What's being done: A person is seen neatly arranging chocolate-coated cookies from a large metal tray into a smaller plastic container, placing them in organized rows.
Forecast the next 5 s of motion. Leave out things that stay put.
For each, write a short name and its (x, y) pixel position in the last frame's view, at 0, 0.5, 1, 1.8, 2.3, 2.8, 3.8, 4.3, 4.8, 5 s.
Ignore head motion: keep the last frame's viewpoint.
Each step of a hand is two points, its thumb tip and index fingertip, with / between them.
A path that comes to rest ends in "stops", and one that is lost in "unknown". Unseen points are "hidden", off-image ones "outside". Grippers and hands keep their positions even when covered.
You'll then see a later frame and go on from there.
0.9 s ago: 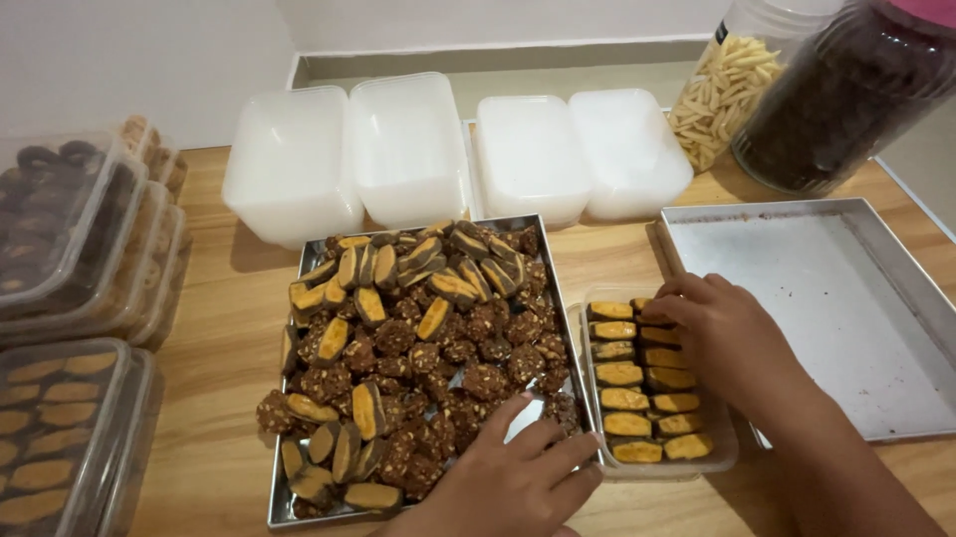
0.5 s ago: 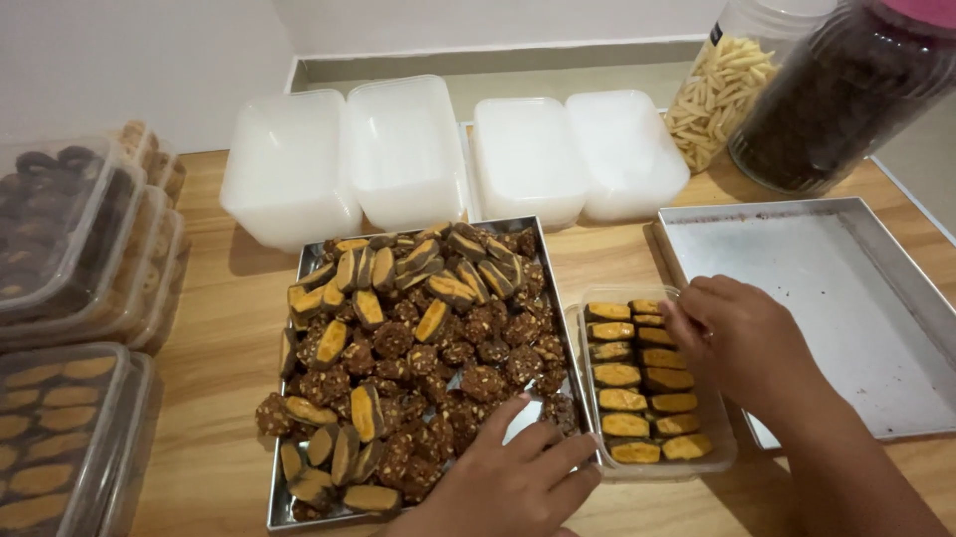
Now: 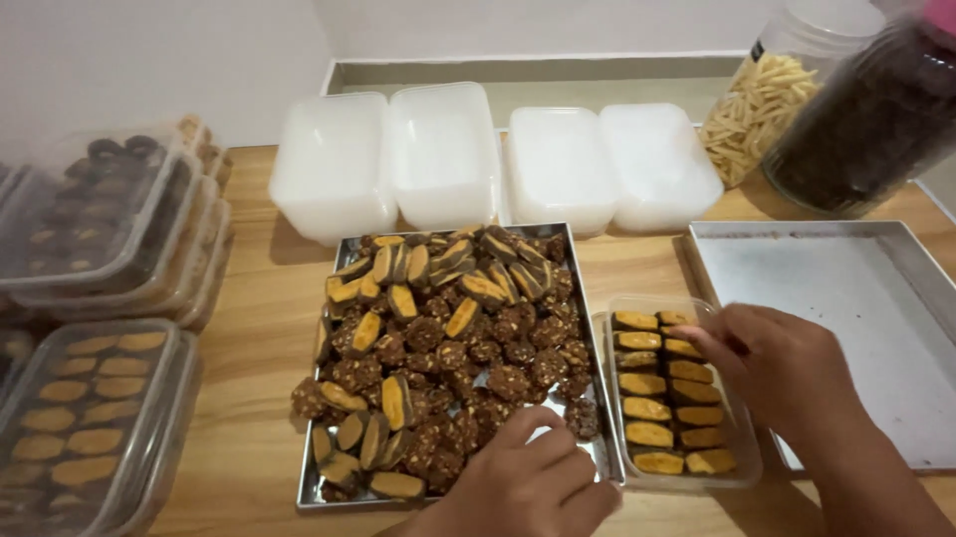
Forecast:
clear plastic container lid: (659, 158) (659, 158) (659, 158) (644, 151) (644, 151) (651, 143) (664, 358) (668, 384) (670, 384) (682, 392)
left hand: (629, 488)/(593, 500) (597, 463)/(620, 437) outside/(641, 517) (620, 493)/(603, 497) (616, 489)/(599, 502) (622, 506)/(597, 501) (624, 534)/(624, 497) (631, 517)/(623, 500) (626, 522)/(626, 467) (629, 528)/(628, 467)
right hand: (686, 334)/(723, 350) (701, 317)/(694, 270) (705, 301)/(706, 263) (664, 204)/(668, 198) (666, 193)/(672, 188) (686, 186)/(691, 174) (699, 453)/(702, 443) (682, 484)/(677, 474) (694, 471)/(686, 437) (711, 409)/(720, 340)

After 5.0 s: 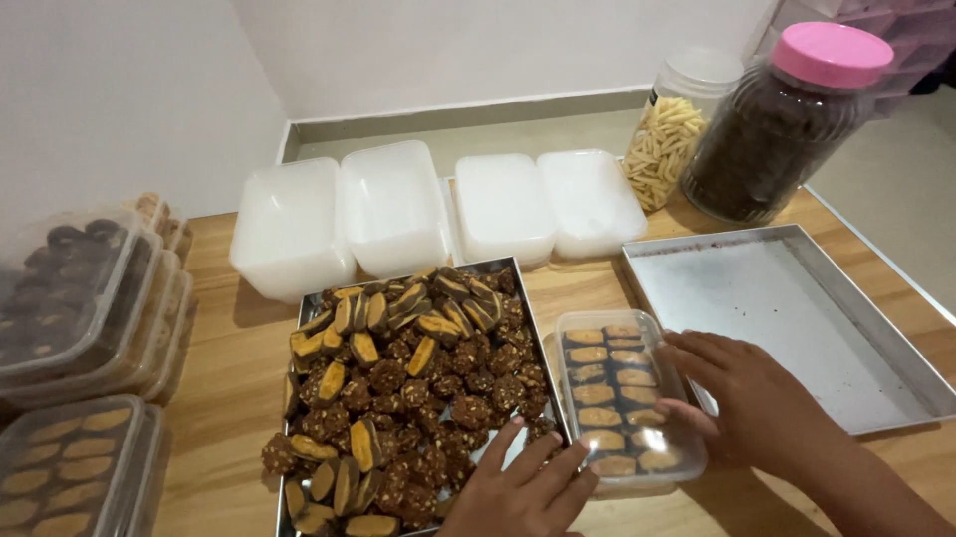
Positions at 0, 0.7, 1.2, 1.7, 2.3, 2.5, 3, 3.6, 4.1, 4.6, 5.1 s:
clear plastic container lid: (627, 398) (622, 397) (612, 397) (612, 399) (612, 397) (617, 396) (619, 395) (619, 401) (617, 399) (612, 397) (608, 397)
left hand: (595, 531)/(591, 475) outside/(588, 472) outside/(585, 471) (581, 524)/(588, 472) outside/(590, 475) (586, 534)/(590, 473) (587, 535)/(591, 472) (584, 535)/(591, 476) (567, 535)/(587, 475) (567, 530)/(589, 476) (571, 526)/(590, 475)
right hand: (661, 411)/(660, 348) (624, 383)/(621, 325) (566, 386)/(551, 320) (584, 371)/(570, 318) (722, 499)/(698, 463) (726, 501)/(699, 459) (689, 527)/(687, 476) (678, 499)/(680, 416) (659, 421)/(661, 360) (631, 366)/(628, 325) (592, 347)/(584, 322)

